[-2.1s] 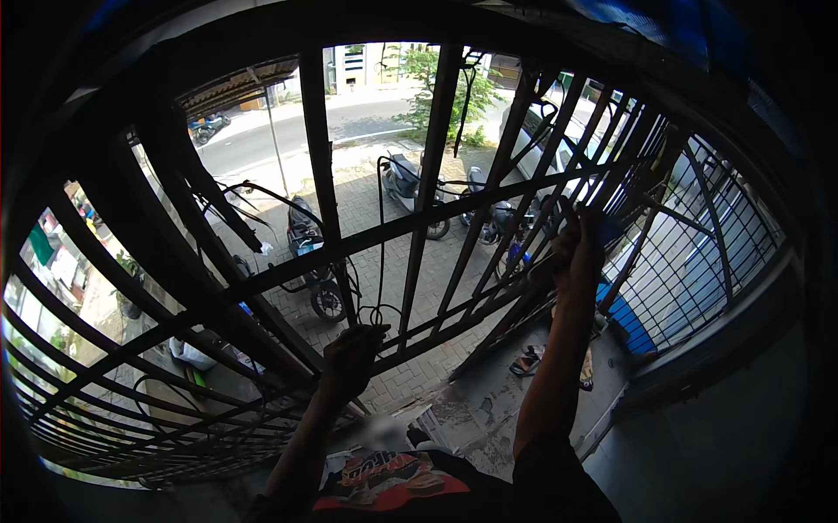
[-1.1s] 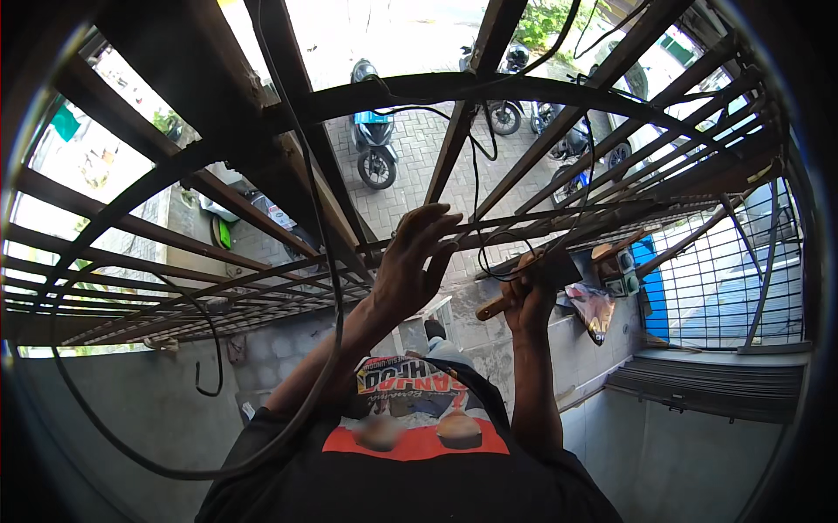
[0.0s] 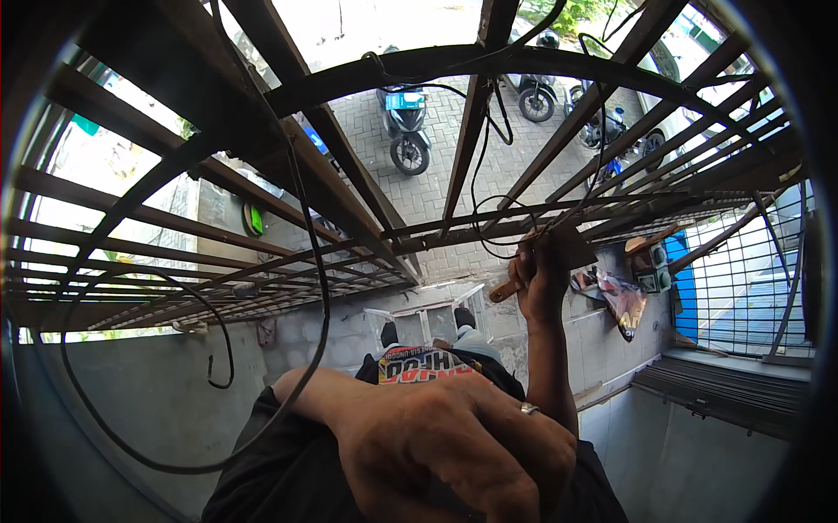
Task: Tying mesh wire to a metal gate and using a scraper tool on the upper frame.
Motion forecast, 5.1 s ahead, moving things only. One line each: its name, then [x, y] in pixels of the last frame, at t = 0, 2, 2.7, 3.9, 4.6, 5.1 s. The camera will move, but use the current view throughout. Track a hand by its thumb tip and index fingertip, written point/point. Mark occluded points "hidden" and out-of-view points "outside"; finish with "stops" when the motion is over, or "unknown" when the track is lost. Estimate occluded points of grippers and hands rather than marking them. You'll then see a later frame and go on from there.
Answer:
wide metal scraper with wooden handle: [543, 265] [547, 255] hidden [590, 316] [563, 309] hidden
long black wire: [504, 229] [540, 200] [573, 135] [501, 146] [505, 134] [517, 113]
left hand: outside [534, 228]/[534, 210] [434, 266]/[425, 263] [470, 214]/[466, 170] [460, 23]/outside [487, 25]/[481, 21]
right hand: [547, 234]/[532, 243] [535, 233]/[522, 241] [513, 252]/[510, 235] [608, 291]/[597, 296] [576, 284]/[566, 288] [521, 234]/[528, 187]

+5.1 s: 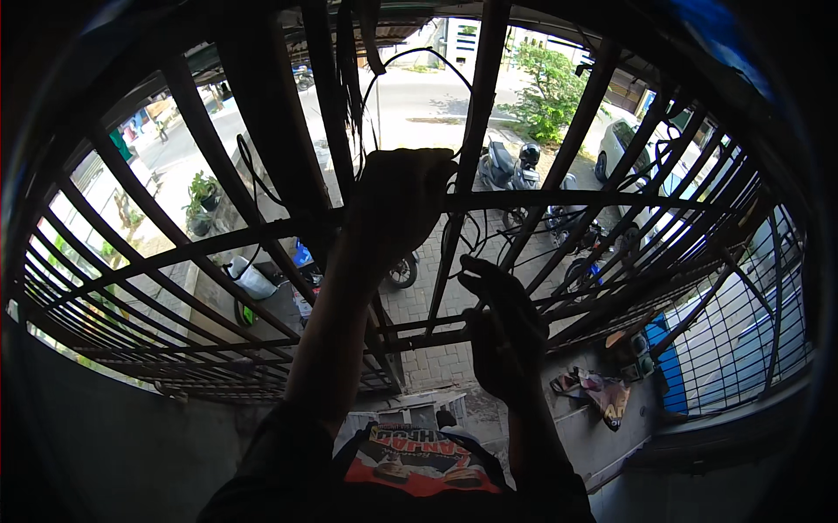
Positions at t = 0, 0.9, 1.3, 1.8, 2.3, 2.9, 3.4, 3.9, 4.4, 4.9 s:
long black wire: [471, 229] [475, 222] [461, 243] [447, 237] [451, 239] [452, 231] [470, 214] [451, 232] [461, 237] [462, 242]
left hand: [442, 170]/[440, 166] [434, 149]/[429, 120] [417, 155]/[403, 160] [370, 318]/[361, 291] [352, 290]/[331, 286] [359, 118]/[390, 114] [486, 186]/[439, 103] [419, 99]/[422, 105] [457, 71]/[473, 90] [426, 257]/[408, 220]
right hand: [467, 311]/[466, 276] [473, 237]/[472, 255] [456, 274]/[464, 287] [458, 279]/[464, 290] [455, 281]/[461, 289] [455, 281]/[458, 288] [450, 276]/[451, 288] [444, 280]/[448, 289] [457, 275]/[458, 287] [442, 279]/[441, 285]

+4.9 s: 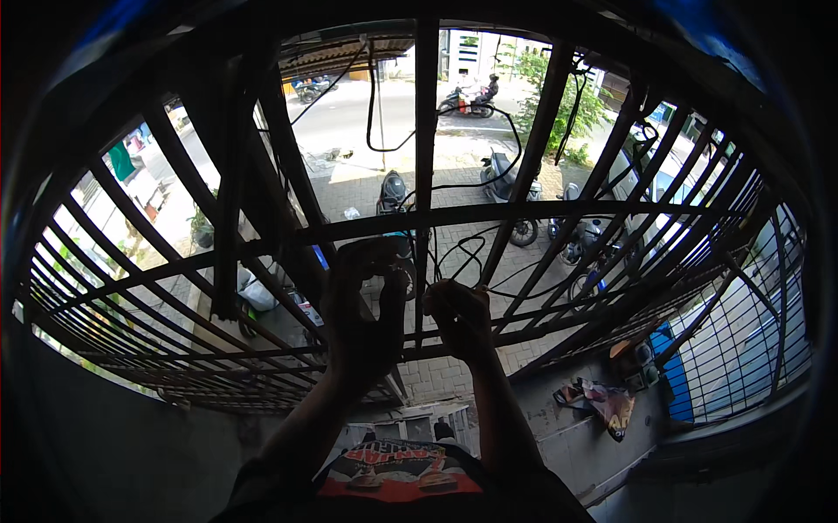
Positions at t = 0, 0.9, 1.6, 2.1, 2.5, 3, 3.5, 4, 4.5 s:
wide metal scraper with wooden handle: hidden [538, 305] [548, 344] [578, 368] [550, 363] [589, 363] [552, 360] [554, 385] [541, 458]
long black wire: [456, 255] [467, 271] [496, 278] [476, 286] [472, 294] [450, 275] [444, 292] [473, 273] [483, 372]
left hand: [405, 272]/[387, 235] [429, 251]/[434, 244] [479, 306]/[476, 286] [422, 228]/[416, 207] [460, 330]/[417, 279] [364, 340]/[384, 360] [261, 471]/[297, 455] [298, 264]/[354, 226] [368, 305]/[419, 304]
right hand: [429, 294]/[429, 299] [535, 284]/[514, 282] [561, 319]/[553, 320] [588, 345]/[580, 352] [563, 341]/[555, 345] [607, 336]/[593, 355] [557, 337]/[550, 343] [565, 365]/[560, 377] [554, 441]/[549, 442]

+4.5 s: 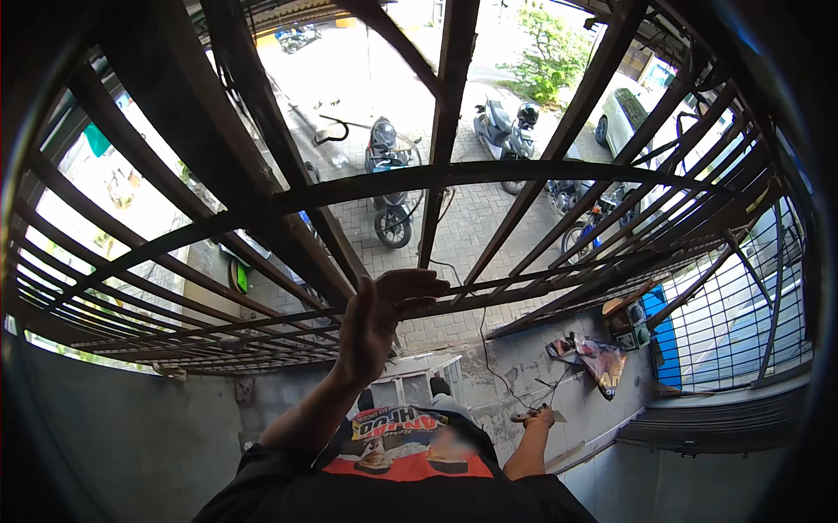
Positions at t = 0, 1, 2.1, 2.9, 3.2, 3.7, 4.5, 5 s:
wide metal scraper with wooden handle: [540, 417] outside [547, 386] [498, 341] [495, 356] [500, 423] [506, 383] [510, 351]
long black wire: [482, 327] [590, 522] [521, 378] [477, 321] hidden hidden hidden hidden
left hand: [365, 276]/[423, 270] [509, 373]/[511, 376] [328, 454]/[329, 459] [326, 434]/[324, 435] [319, 428]/[317, 428] [337, 347]/[340, 339] [434, 253]/[414, 203] [438, 184]/[428, 213]
right hand: [553, 400]/[548, 401] [575, 518]/outside [539, 376]/[537, 374] [492, 339]/[491, 327] [492, 355]/[490, 343] [492, 423]/[499, 421] [493, 420]/[495, 417] [509, 356]/[501, 363]

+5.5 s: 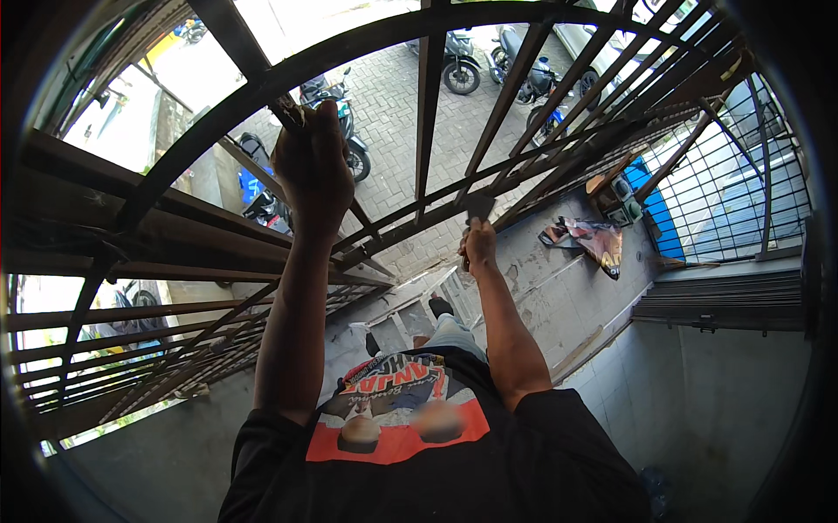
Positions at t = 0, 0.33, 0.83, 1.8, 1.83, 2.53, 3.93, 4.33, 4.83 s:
wide metal scraper with wooden handle: [477, 221] [499, 247] [461, 269] [449, 232] [451, 232] [490, 312] [480, 306] [480, 300] [512, 196]
left hand: [325, 114]/[334, 130] [328, 111]/[336, 132] [315, 106]/[324, 148] [316, 109]/[318, 143] [316, 109]/[318, 143] [325, 109]/[325, 145] [325, 124]/[329, 147] [326, 122]/[332, 145] [338, 135]/[330, 125]
right hand: [470, 218]/[466, 228] [493, 240]/[491, 248] [461, 254]/[460, 258] [444, 238]/[449, 237] [444, 237]/[448, 234] [488, 315]/[486, 313] [475, 318]/[478, 312] [470, 315]/[477, 309] [510, 211]/[495, 219]

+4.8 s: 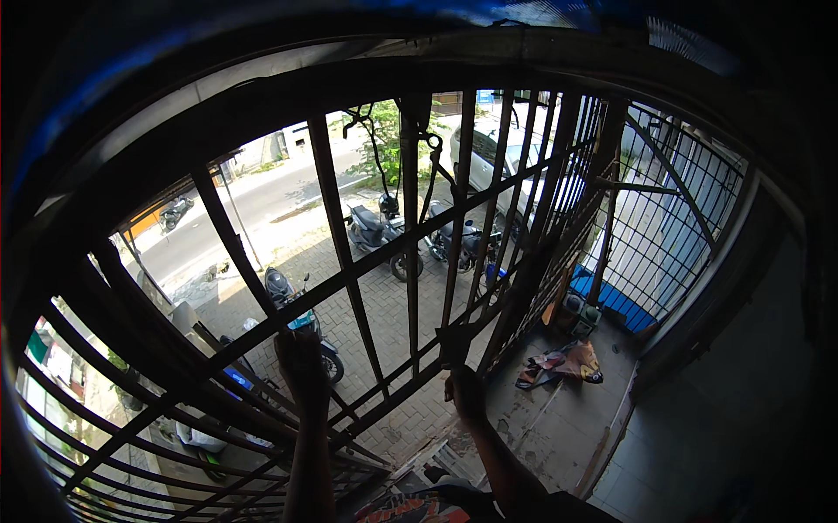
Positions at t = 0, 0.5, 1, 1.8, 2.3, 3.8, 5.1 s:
wide metal scraper with wooden handle: [453, 358] [345, 398] [238, 447] [158, 447] [150, 406] [128, 373] [243, 259]
left hand: [311, 340]/[304, 332] [357, 401]/[365, 389] [245, 438]/[238, 413] [155, 429]/[169, 418] [184, 400]/[153, 388] [134, 363]/[142, 347] [195, 363]/[113, 306]
right hand: [454, 370]/[446, 381] [364, 427]/[357, 412] [399, 283]/[397, 250] [359, 307]/[373, 248] [377, 284]/[382, 246] [171, 240]/[173, 233] [242, 340]/[249, 340]

